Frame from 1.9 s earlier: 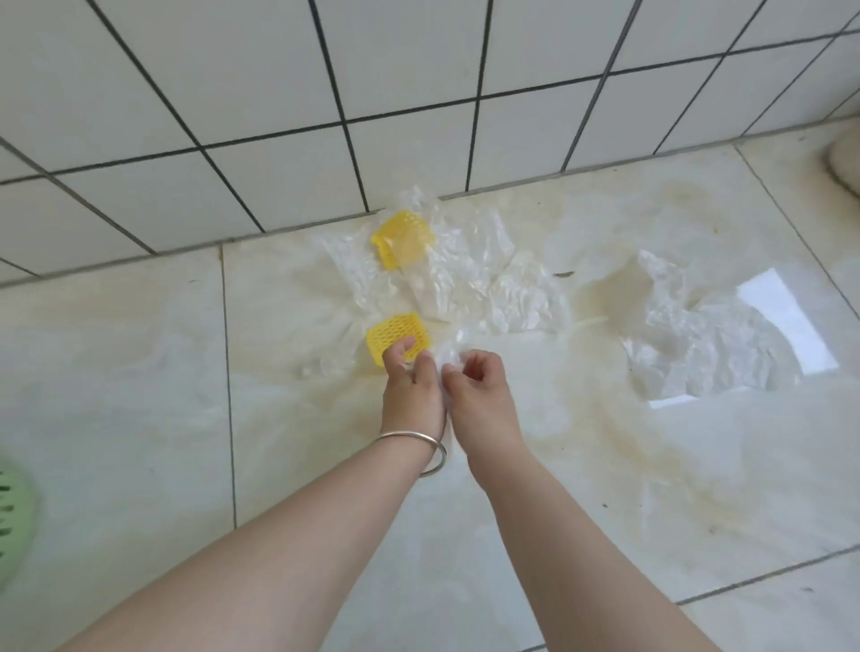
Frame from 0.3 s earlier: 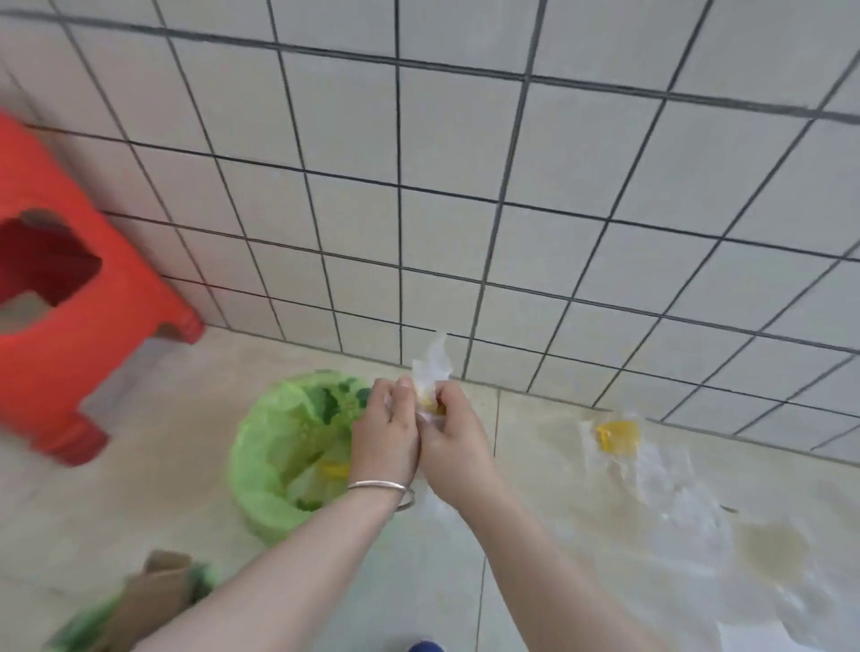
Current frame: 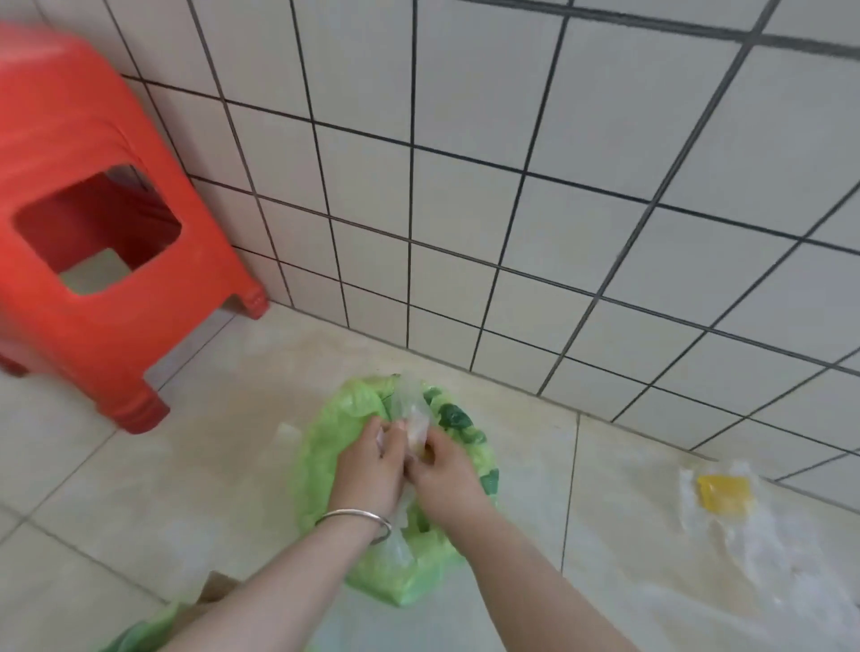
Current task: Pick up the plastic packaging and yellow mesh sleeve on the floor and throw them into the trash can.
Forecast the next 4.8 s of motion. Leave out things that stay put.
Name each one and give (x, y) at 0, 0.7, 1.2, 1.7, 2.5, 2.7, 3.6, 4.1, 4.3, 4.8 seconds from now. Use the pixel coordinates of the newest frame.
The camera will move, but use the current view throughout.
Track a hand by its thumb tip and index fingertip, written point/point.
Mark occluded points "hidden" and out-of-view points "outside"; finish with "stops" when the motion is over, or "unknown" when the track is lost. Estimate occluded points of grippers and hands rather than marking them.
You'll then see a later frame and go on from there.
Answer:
clear plastic wrapper with yellow mesh sleeve: (413, 437) (402, 456) hidden hidden hidden hidden hidden hidden hidden hidden
clear plastic wrapper with yellow mesh sleeve: (755, 528) (755, 528) (755, 528) (755, 528) (755, 528) (755, 528) (745, 570) (841, 606) (845, 603) (796, 615)
left hand: (397, 420)/(396, 449) (395, 463)/(371, 458) (503, 442)/(482, 418) (754, 571)/(762, 568) (710, 517)/(744, 487) (702, 508)/(749, 479) (734, 564)/(729, 554) outside (859, 602)/outside (803, 618)/(781, 584)
right hand: (398, 453)/(394, 435) (411, 470)/(412, 458) (554, 469)/(527, 447) (814, 601)/(768, 569) (771, 562)/(798, 547) (754, 557)/(786, 539) (733, 595)/(741, 592) (833, 629)/(859, 601) (857, 627)/outside (809, 637)/(797, 624)

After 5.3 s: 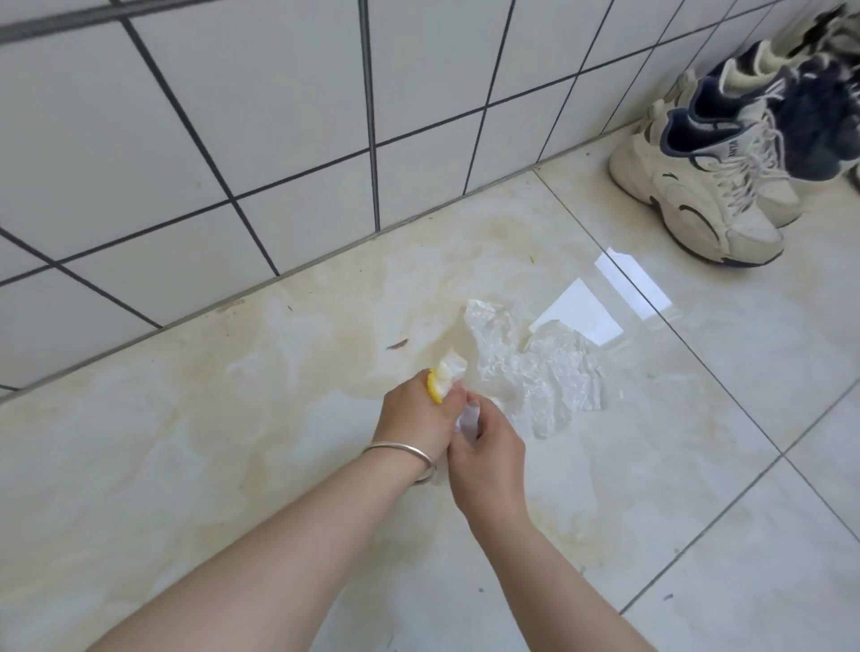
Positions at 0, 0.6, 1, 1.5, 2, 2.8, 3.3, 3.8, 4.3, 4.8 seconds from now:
clear plastic wrapper with yellow mesh sleeve: (446, 383) (500, 364) (500, 372) (436, 371) (11, 410) hidden hidden hidden outside outside
crumpled clear plastic bag: (533, 366) (527, 346) (523, 344) (467, 374) (76, 392) hidden hidden hidden outside outside
left hand: (457, 377)/(454, 395) (527, 357)/(504, 358) (517, 367)/(494, 355) (463, 348)/(456, 360) outside/(91, 381) unknown
right hand: (447, 417)/(445, 396) (520, 380)/(584, 342) (517, 378)/(564, 344) (452, 386)/(453, 357) (37, 462)/outside unknown

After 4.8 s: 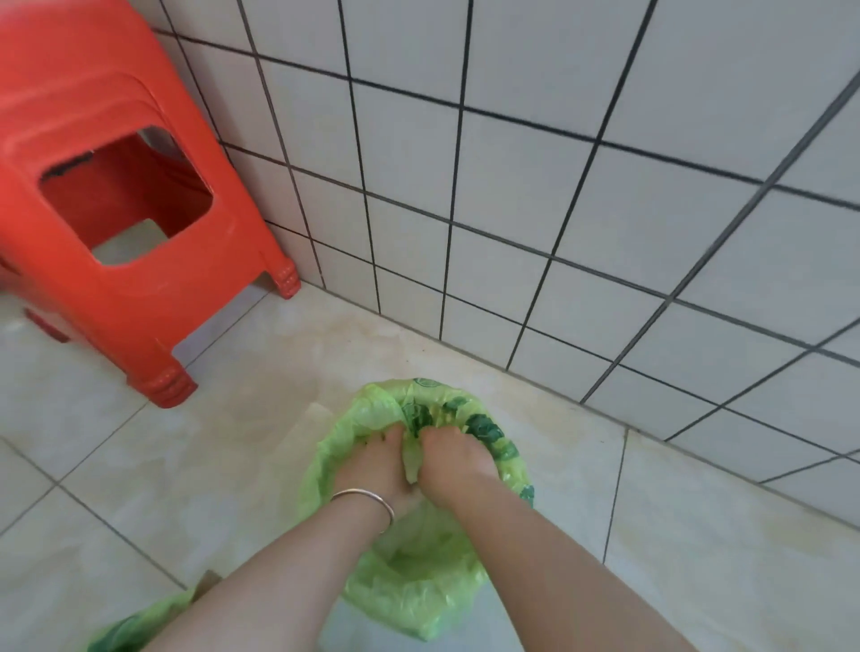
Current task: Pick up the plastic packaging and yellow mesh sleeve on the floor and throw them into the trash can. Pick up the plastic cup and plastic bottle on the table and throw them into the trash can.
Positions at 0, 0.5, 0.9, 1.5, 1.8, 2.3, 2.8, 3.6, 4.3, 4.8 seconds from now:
clear plastic wrapper with yellow mesh sleeve: (401, 469) (392, 464) (384, 460) (384, 460) (384, 460) hidden hidden hidden hidden hidden
left hand: (421, 482)/(399, 425) (460, 464)/(468, 422) (470, 361)/(485, 335) outside unknown
right hand: (440, 462)/(430, 443) (528, 493)/(505, 442) (522, 366)/(501, 346) outside unknown

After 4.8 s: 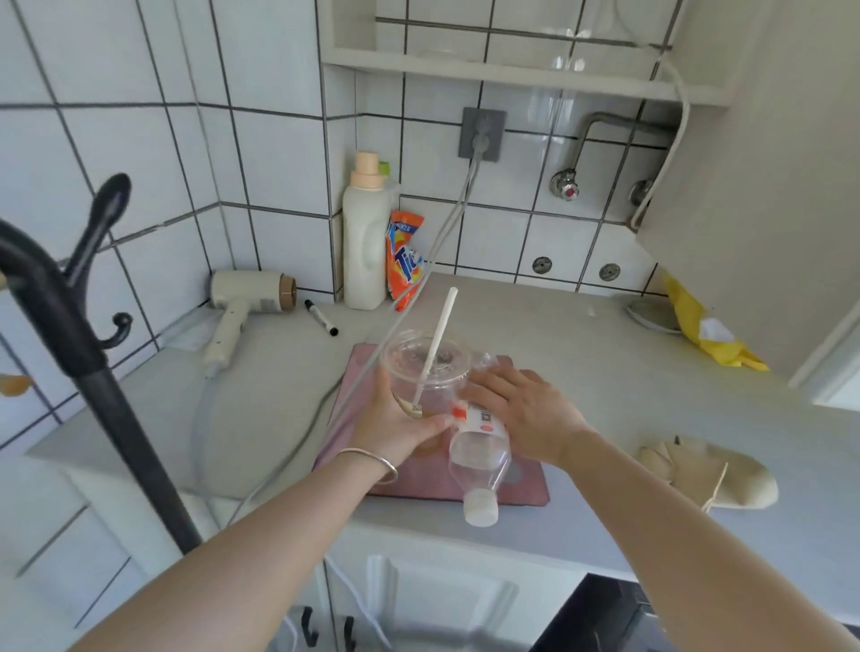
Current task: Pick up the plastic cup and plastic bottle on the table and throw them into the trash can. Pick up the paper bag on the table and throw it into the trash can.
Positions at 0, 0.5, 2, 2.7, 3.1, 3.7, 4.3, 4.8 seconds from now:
clear plastic cup with straw: (426, 382) (524, 363) hidden hidden hidden hidden hidden hidden
clear plastic bottle with white cap: (480, 446) (606, 438) hidden hidden hidden hidden hidden hidden
left hand: (455, 421)/(400, 356) (547, 424)/(505, 357) unknown
right hand: (498, 444)/(465, 396) (595, 443)/(626, 385) unknown

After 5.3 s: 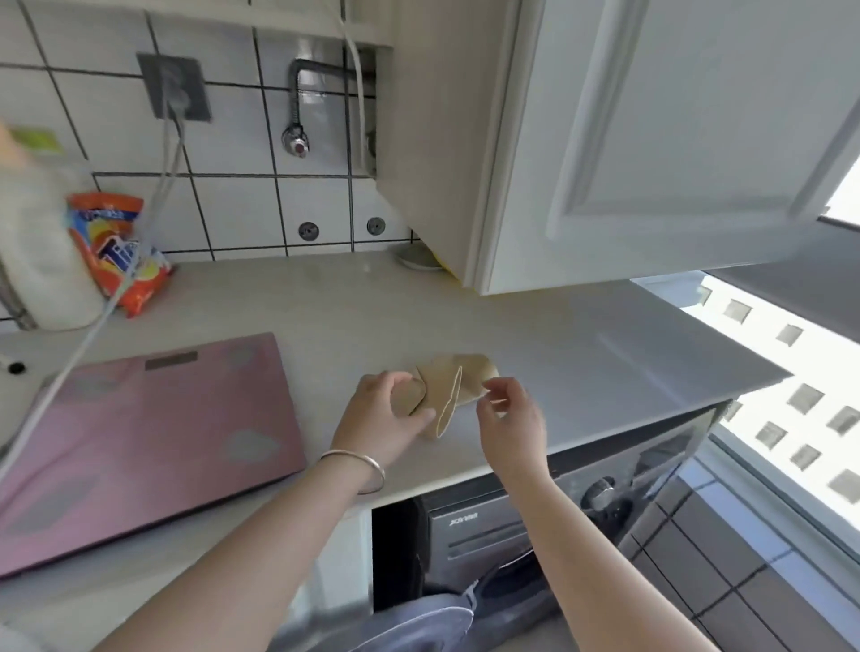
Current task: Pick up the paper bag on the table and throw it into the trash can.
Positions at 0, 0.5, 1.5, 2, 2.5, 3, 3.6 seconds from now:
crushed brown paper packaging: (430, 394) (436, 386) outside hidden hidden outside outside
crushed brown paper packaging: (474, 375) (469, 372) outside hidden hidden hidden outside
left hand: (430, 410)/(414, 381) (453, 407)/(424, 357) outside unknown
right hand: (486, 398)/(483, 382) (474, 370)/(487, 352) outside unknown

